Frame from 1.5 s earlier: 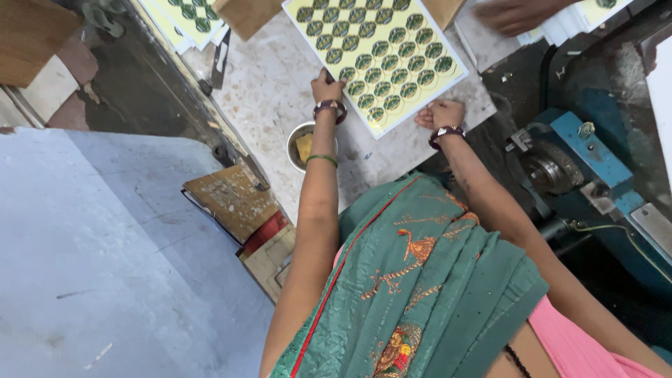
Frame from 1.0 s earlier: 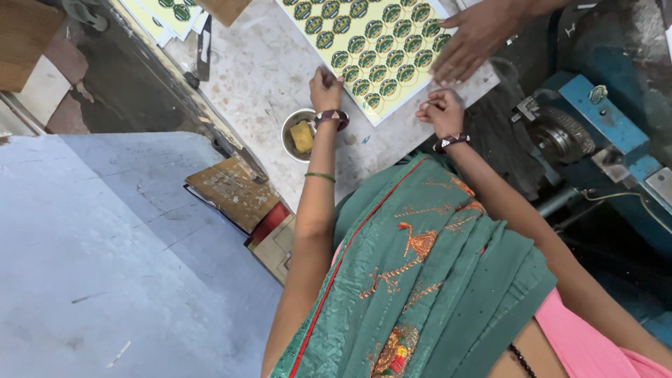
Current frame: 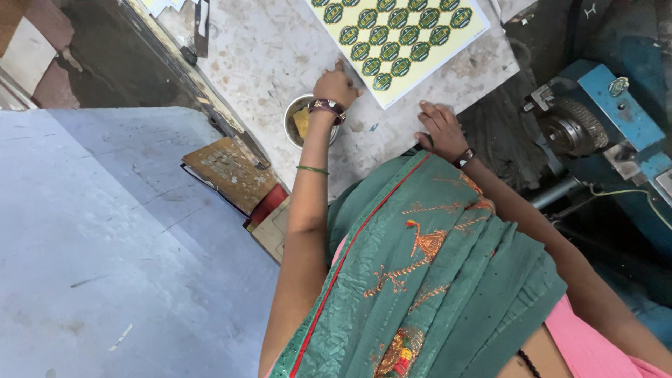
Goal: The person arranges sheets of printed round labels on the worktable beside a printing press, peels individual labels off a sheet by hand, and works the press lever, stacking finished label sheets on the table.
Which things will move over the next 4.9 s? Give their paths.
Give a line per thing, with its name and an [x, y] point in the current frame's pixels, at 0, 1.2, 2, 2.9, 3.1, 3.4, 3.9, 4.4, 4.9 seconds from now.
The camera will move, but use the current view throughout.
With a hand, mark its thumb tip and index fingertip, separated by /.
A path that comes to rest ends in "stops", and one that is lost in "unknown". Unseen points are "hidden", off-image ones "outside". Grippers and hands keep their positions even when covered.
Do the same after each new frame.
yellow sheet of green round labels: [388, 21] [388, 21] [388, 21] [413, 25] [425, 4] outside [425, 7] [389, 63] [381, 84]
left hand: [364, 93]/[349, 70] [367, 104]/[360, 79] [364, 108]/[356, 82] [369, 82]/[356, 61] [361, 75]/[347, 72] [352, 82]/[327, 70] [334, 114]/[322, 99] [395, 102]/[389, 105] [393, 110]/[388, 108]
right hand: [414, 133]/[416, 112] [434, 96]/[436, 89] [447, 86]/[446, 85] [404, 92]/[404, 86] [384, 85]/[385, 77] [400, 98]/[392, 77] [452, 84]/[448, 80] [408, 104]/[398, 95] [400, 107]/[395, 105]

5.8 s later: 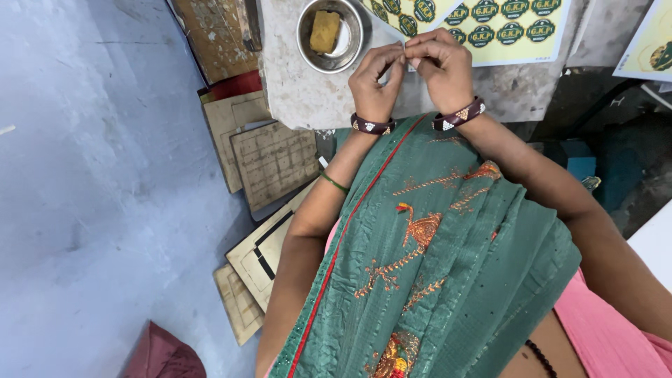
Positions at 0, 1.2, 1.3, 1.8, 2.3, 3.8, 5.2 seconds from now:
yellow sheet of green round labels: [407, 13] outside outside outside outside [500, 52] [512, 64]
left hand: [400, 60]/[399, 53] [339, 49]/[347, 35] [337, 27]/[355, 17] [387, 21]/outside [409, 16]/outside [401, 59]/[396, 47] [398, 65]/[397, 50]
right hand: [416, 60]/[407, 52] [504, 70]/[507, 74] [510, 72]/[513, 76] [531, 64]/[531, 68] [551, 97]/[561, 82] [470, 121]/[453, 144] [411, 73]/[410, 60]

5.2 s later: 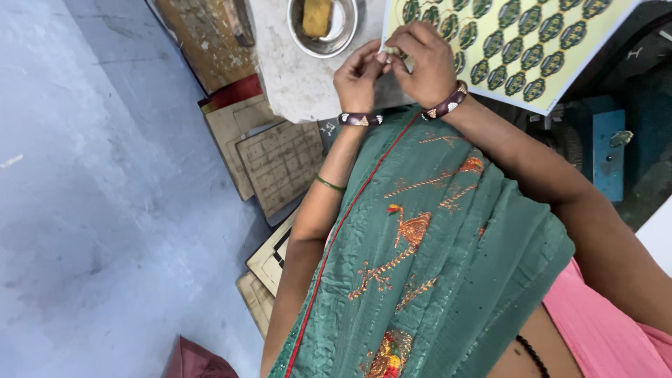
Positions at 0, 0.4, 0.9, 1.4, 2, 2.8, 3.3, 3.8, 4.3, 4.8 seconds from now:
yellow sheet of green round labels: [494, 37] [473, 39] [441, 24] [418, 18] [444, 28] [402, 9] [394, 12] [393, 18] [387, 13] [385, 12]
left hand: [382, 53]/[379, 38] [360, 58]/[358, 51] outside unknown
right hand: [393, 58]/[390, 46] [385, 65]/[387, 55] [535, 78]/[558, 72] [506, 28]/[524, 18] [492, 91]/[490, 79] [390, 67]/[391, 60] [397, 50]/[394, 44] [400, 51]/[390, 50] [400, 42]/[389, 40] [400, 45]/[388, 41]

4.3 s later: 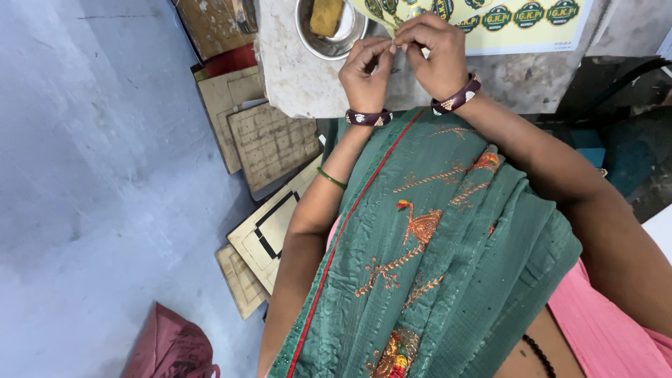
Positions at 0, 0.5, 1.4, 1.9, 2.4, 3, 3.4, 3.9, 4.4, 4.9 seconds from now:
yellow sheet of green round labels: [401, 9] [399, 8] [396, 10] [398, 8] [397, 6] [402, 5] [407, 1] outside outside outside
left hand: [391, 48]/[389, 41] [388, 47]/[388, 42] [387, 52]/[385, 48] [389, 50]/[389, 42] [386, 48]/[387, 42] [391, 50]/[392, 45] [373, 62]/[371, 63] [381, 59]/[375, 57] [371, 51]/[369, 27] [371, 40]/[371, 17]
right hand: [410, 42]/[399, 39] [409, 46]/[398, 40] [409, 50]/[397, 46] [411, 45]/[400, 39] [410, 46]/[399, 42] [405, 42]/[404, 38] [435, 1]/outside [401, 36]/[398, 26] [419, 4]/[420, 4] [432, 17]/[395, 14]

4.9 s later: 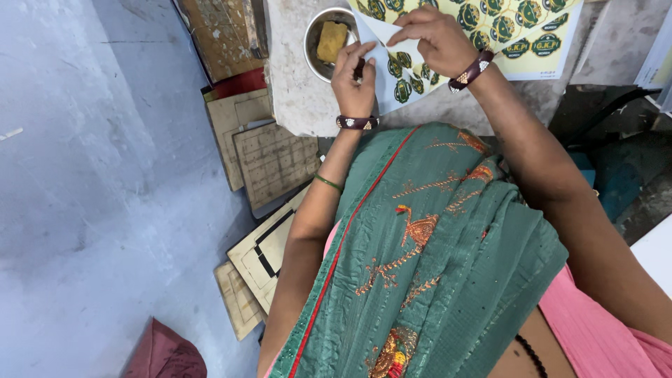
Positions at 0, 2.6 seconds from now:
left hand: [371, 62]/[371, 40] [379, 26]/outside

